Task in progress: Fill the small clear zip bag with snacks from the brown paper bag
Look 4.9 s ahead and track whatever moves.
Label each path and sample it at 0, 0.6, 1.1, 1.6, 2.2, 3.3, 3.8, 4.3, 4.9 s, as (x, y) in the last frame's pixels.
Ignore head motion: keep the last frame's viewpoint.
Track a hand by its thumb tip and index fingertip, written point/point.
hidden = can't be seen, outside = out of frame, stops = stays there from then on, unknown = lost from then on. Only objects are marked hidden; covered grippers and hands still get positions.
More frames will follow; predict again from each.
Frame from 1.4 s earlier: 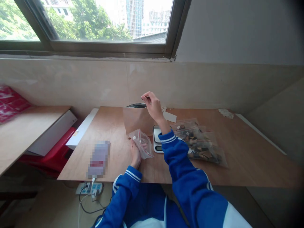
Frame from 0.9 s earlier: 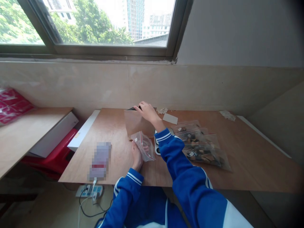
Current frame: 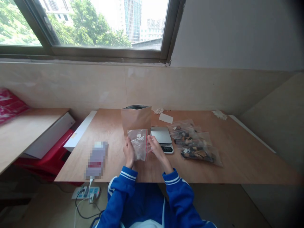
small clear zip bag: (138, 144) (149, 143) (141, 151) (137, 152) (137, 161) stops
small clear zip bag: (197, 152) (197, 152) (197, 152) (194, 152) (144, 146) (145, 147) (140, 141) (139, 141) (138, 141)
left hand: (128, 137)/(134, 141) (134, 142)/(135, 145) (136, 150)/(132, 146) (143, 153)/(141, 144) (156, 146)/(157, 152) (143, 141)/(142, 149) (134, 140)/(142, 137) unknown
right hand: (147, 137)/(144, 140) (156, 140)/(154, 146) (166, 142)/(164, 141) (195, 145)/(192, 144) (155, 144)/(155, 148) (156, 137)/(156, 141) (151, 132)/(149, 132) (136, 144)/(132, 136) (132, 144)/(131, 143)

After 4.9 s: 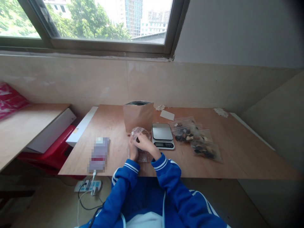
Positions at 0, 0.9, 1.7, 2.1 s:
handful of dark dried snacks: (138, 139) (144, 134) (137, 102) (134, 104)
right hand: (134, 140)/(133, 139) (141, 133)/(139, 127) (136, 103)/(132, 101) (132, 104)/(131, 106)

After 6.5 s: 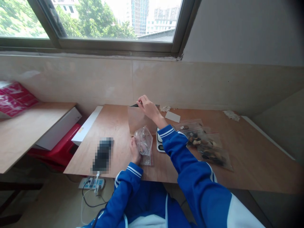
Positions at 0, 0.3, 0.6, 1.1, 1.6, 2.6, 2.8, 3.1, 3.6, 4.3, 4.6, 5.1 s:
small clear zip bag: (143, 141) (143, 141) (142, 140) (145, 143) (146, 143) (152, 135) (144, 136) (144, 142) (142, 142) (150, 141) (146, 149) (144, 150)
small dark snack slice: hidden hidden hidden hidden hidden (153, 132) (157, 130) (146, 99) hidden hidden hidden hidden
left hand: (135, 137)/(139, 138) (134, 137)/(139, 138) (132, 137)/(136, 135) (137, 137)/(140, 137) (138, 137)/(140, 137) (139, 137)/(140, 138) (131, 141)/(131, 143) (134, 149)/(130, 147) (133, 149)/(130, 146) (134, 146)/(139, 143) (141, 139)/(141, 140) (136, 140)/(135, 137)
right hand: (137, 103)/(137, 103) (143, 108)/(140, 109) (148, 140)/(144, 142) (143, 154)/(137, 147) unknown

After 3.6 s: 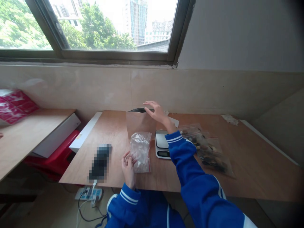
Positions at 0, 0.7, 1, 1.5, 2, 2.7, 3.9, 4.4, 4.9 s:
small clear zip bag: (140, 148) (147, 146) (143, 155) (142, 156) (140, 157) (142, 167) stops
small clear zip bag: (198, 144) (198, 144) (198, 144) (194, 146) (197, 147) (155, 163) (149, 155) (149, 152) (144, 147)
left hand: (131, 155)/(128, 152) (132, 152)/(137, 148) (139, 144)/(139, 145) (134, 146)/(133, 143) (142, 151)/(142, 146) (147, 148)/(146, 155) (150, 151)/(150, 157) (144, 153)/(142, 161) (134, 143)/(142, 141)
right hand: (146, 107)/(143, 106) (153, 131)/(151, 136) (150, 139)/(147, 143) (184, 147)/(187, 140) (192, 146)/(189, 144) (154, 160)/(150, 163) (150, 153)/(152, 155) (161, 140)/(162, 142) (154, 135)/(155, 137)

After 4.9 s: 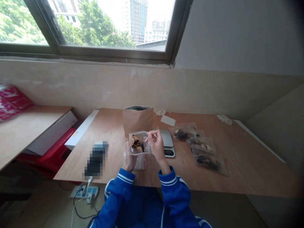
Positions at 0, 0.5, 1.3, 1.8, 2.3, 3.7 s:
handful of brown dried snacks: hidden (133, 146) (133, 145) (135, 145) (134, 144) (131, 104)
left hand: (130, 142)/(138, 140) (129, 142)/(138, 139) (128, 142)/(131, 136) (128, 143)/(133, 139) (128, 143)/(134, 139) (127, 144)/(130, 138)
right hand: (150, 134)/(151, 136) (133, 148)/(130, 143) (129, 141)/(129, 140) (131, 147)/(131, 146) (131, 145)/(130, 145) (130, 106)/(131, 105)

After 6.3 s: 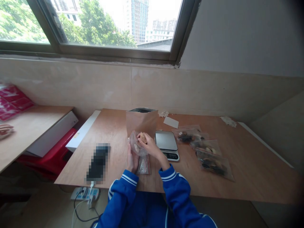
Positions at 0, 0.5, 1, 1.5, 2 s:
handful of tan snack slices: (143, 138) (138, 101) (136, 107) (141, 110) (141, 107)
right hand: (139, 139)/(138, 138) (136, 103)/(135, 101) (134, 109)/(133, 106) (140, 111)/(137, 109) (141, 110)/(143, 113)

